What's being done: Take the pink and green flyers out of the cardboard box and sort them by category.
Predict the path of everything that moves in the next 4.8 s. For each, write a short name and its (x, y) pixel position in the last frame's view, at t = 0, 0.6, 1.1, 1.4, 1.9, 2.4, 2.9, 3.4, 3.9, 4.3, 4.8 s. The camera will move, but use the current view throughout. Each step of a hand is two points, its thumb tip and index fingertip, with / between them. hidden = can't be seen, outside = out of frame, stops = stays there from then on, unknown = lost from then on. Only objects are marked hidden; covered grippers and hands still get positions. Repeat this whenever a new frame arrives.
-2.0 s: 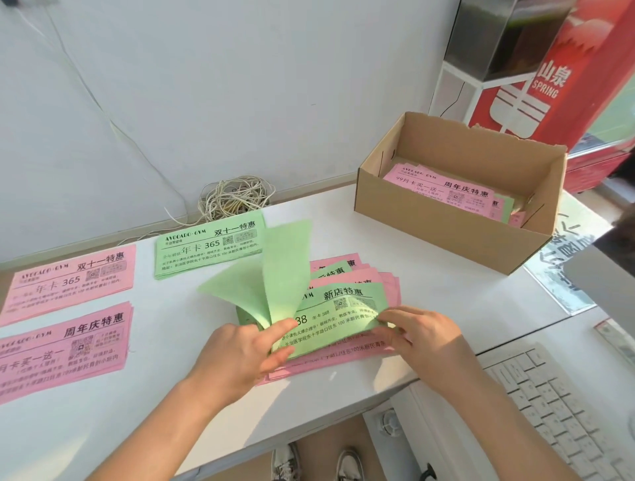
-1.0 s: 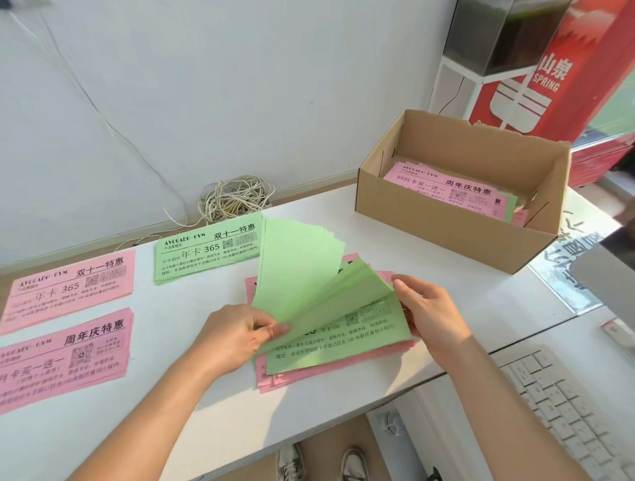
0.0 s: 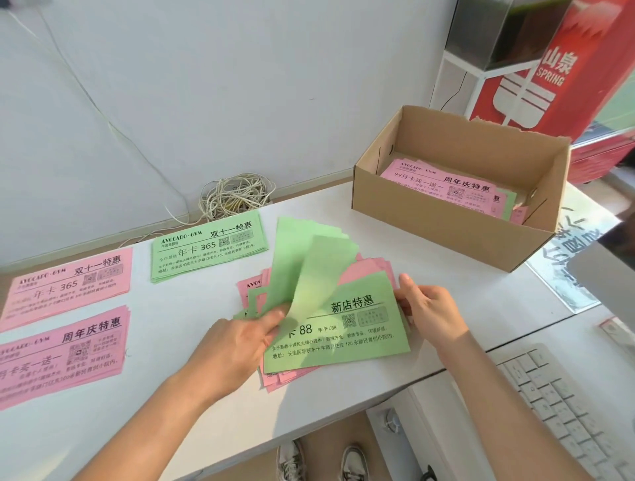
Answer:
bunch of green 新店特惠 (88) flyers: (329, 319) (331, 338) (394, 225) (262, 244) (231, 311) (233, 315) (231, 303) (214, 309) stops
bunch of pink 季卡199 flyers: hidden hidden (379, 313) (379, 313) (379, 313) (379, 313) (379, 313) (381, 307) (390, 305) (394, 292) (389, 298)
left hand: (281, 332)/(292, 314) (303, 362)/(301, 365) (340, 337)/(322, 278) (195, 311)/(192, 282) (215, 355)/(208, 276) (218, 344)/(215, 272) (228, 324)/(223, 266) (354, 355)/(347, 300) (382, 332)/(371, 300) (362, 301)/(349, 302) (374, 341)/(387, 318)
right hand: (394, 268)/(387, 310) (385, 325)/(380, 289) (449, 273)/(448, 242) (316, 264)/(319, 229) (256, 288)/(254, 254) (254, 335)/(229, 267) (303, 315)/(311, 262) (426, 328)/(446, 277) (462, 313)/(454, 292) (466, 316)/(464, 284) (460, 311)/(454, 311)

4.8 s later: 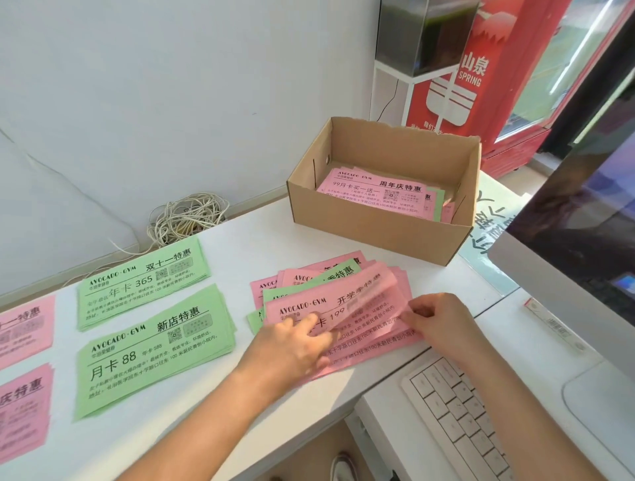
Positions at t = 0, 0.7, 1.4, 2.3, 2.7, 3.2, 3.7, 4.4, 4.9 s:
bunch of pink 季卡199 flyers: (335, 309) (331, 285) (314, 275) (332, 290) (333, 292) (328, 283) (317, 285) (311, 279) (330, 294)
left hand: (323, 356)/(334, 331) (335, 358)/(326, 293) (293, 323)/(319, 292) (329, 361)/(321, 325) (316, 338)/(316, 319) (296, 333)/(330, 302) (288, 320)/(296, 275) (288, 326)/(305, 282) (306, 342)/(318, 306)
right hand: (402, 312)/(396, 313) (396, 302)/(400, 309) (401, 305)/(403, 290) (393, 342)/(377, 286) (388, 296)/(388, 292) (407, 298)/(406, 295) (401, 304)/(398, 294) (405, 304)/(404, 277) (386, 264)/(396, 273)

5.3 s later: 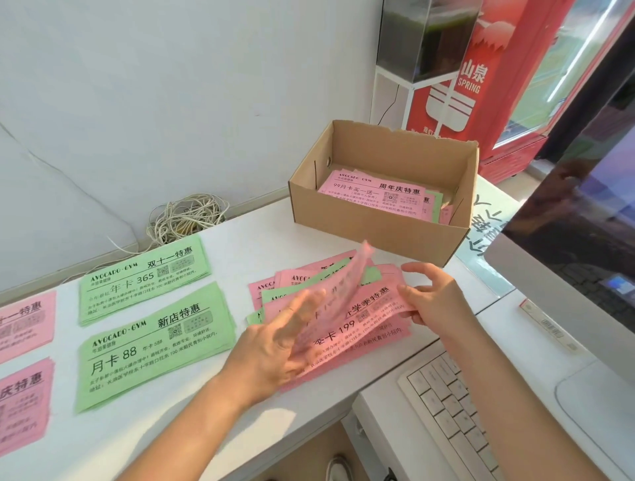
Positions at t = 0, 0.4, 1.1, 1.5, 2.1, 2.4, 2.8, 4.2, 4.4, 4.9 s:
bunch of pink 季卡199 flyers: (335, 303) (338, 282) (340, 304) (298, 272) (93, 399) (112, 425) (106, 435) outside stops
left hand: (322, 353)/(322, 291) (290, 323)/(302, 299) (303, 363)/(313, 320) (182, 381)/(183, 327) outside outside outside (140, 421)/(153, 402) (282, 377)/(284, 335) (300, 328)/(304, 331)
right hand: (401, 288)/(397, 271) (400, 258)/(396, 256) (387, 304)/(380, 276) (261, 307)/(253, 255) outside (22, 475)/outside outside (254, 378)/(262, 315) (354, 346)/(352, 294) (388, 296)/(388, 286)

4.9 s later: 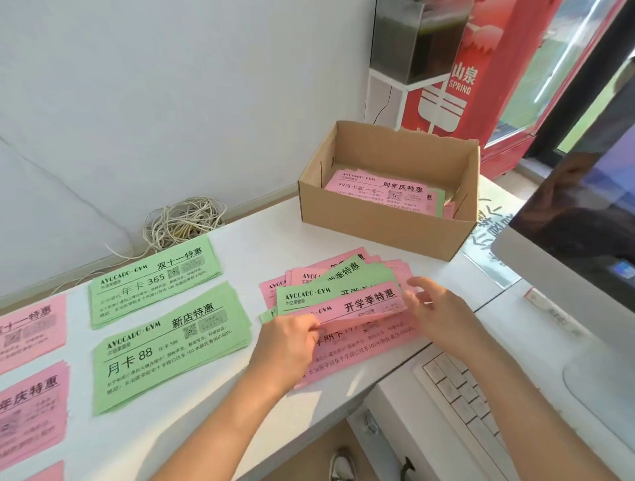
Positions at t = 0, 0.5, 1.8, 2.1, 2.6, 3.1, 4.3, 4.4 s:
bunch of pink 学期卡199 flyers: (352, 322) (343, 311) (344, 315) (252, 333) outside outside outside outside
bunch of green 季卡199 flyers: (332, 288) (332, 288) (332, 288) (332, 288) (332, 288) (332, 288) (338, 309) (339, 309)
left hand: (317, 324)/(320, 327) (310, 321)/(310, 298) (311, 350)/(328, 339) (166, 412)/(179, 387) outside outside (328, 338)/(320, 302) (327, 345)/(317, 323)
right hand: (402, 289)/(400, 280) (400, 320)/(406, 275) (395, 307)/(376, 279) (303, 348)/(296, 283) outside/(1, 468) outside (371, 331)/(373, 284) (374, 328)/(373, 282)

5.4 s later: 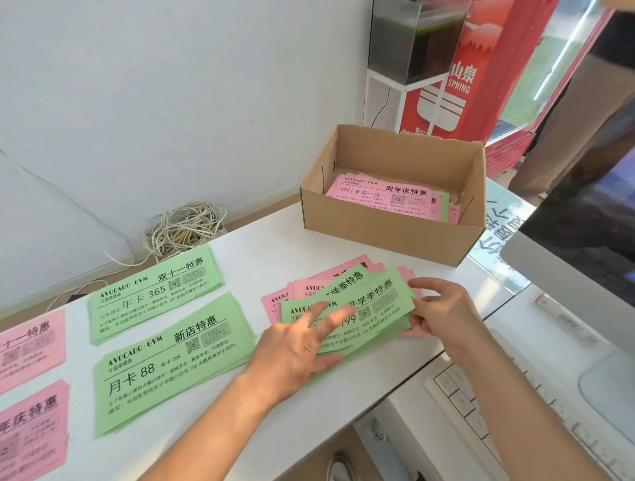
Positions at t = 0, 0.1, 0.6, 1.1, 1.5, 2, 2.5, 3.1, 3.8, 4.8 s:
bunch of green 季卡199 flyers: (349, 315) (347, 316) (335, 303) (330, 301) (330, 307) (324, 292) (337, 296) (335, 296) (345, 313) (165, 424)
left hand: (347, 351)/(353, 303) (345, 355)/(341, 298) (305, 314)/(322, 277) (302, 315)/(305, 269) (344, 365)/(330, 314) (306, 323)/(301, 324) (343, 356)/(327, 321) (306, 320)/(325, 286) (307, 349)/(340, 323) (105, 461)/(83, 422)
right hand: (404, 302)/(407, 285) (395, 291)/(401, 282) (403, 278)/(406, 275) (388, 332)/(392, 278) (384, 323)/(389, 283) (404, 303)/(403, 284) (389, 269)/(394, 269) (402, 272)/(404, 272) (390, 288)/(394, 266) (260, 392)/(242, 371)

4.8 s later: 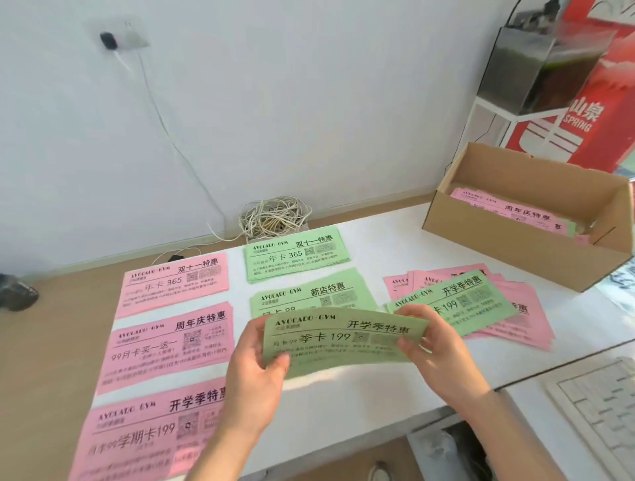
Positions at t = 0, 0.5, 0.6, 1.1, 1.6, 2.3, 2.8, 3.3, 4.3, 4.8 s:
bunch of green 季卡199 flyers: (344, 339) (326, 381) (326, 388) (330, 390) (334, 396) (334, 396) (334, 396) hidden hidden hidden
thin bunch of green 季卡199 flyers: (454, 305) (454, 305) (454, 305) (454, 305) (444, 307) (456, 297) (347, 365) (332, 380) (333, 394) (349, 403)
left hand: (288, 357)/(285, 322) (279, 363)/(296, 334) (279, 378)/(293, 335) (338, 425)/(328, 359) (422, 333)/(405, 298) (420, 304)/(425, 291) (299, 352)/(287, 327) (329, 437)/(320, 356) (328, 433)/(332, 363) (426, 336)/(426, 324)
right hand: (402, 343)/(395, 321) (360, 362)/(371, 310) (354, 386)/(358, 318) (362, 424)/(352, 356) (472, 315)/(492, 282) (489, 282)/(491, 253) (395, 335)/(407, 347) (373, 353)/(383, 344) (377, 421)/(357, 367) (528, 344)/(533, 307)

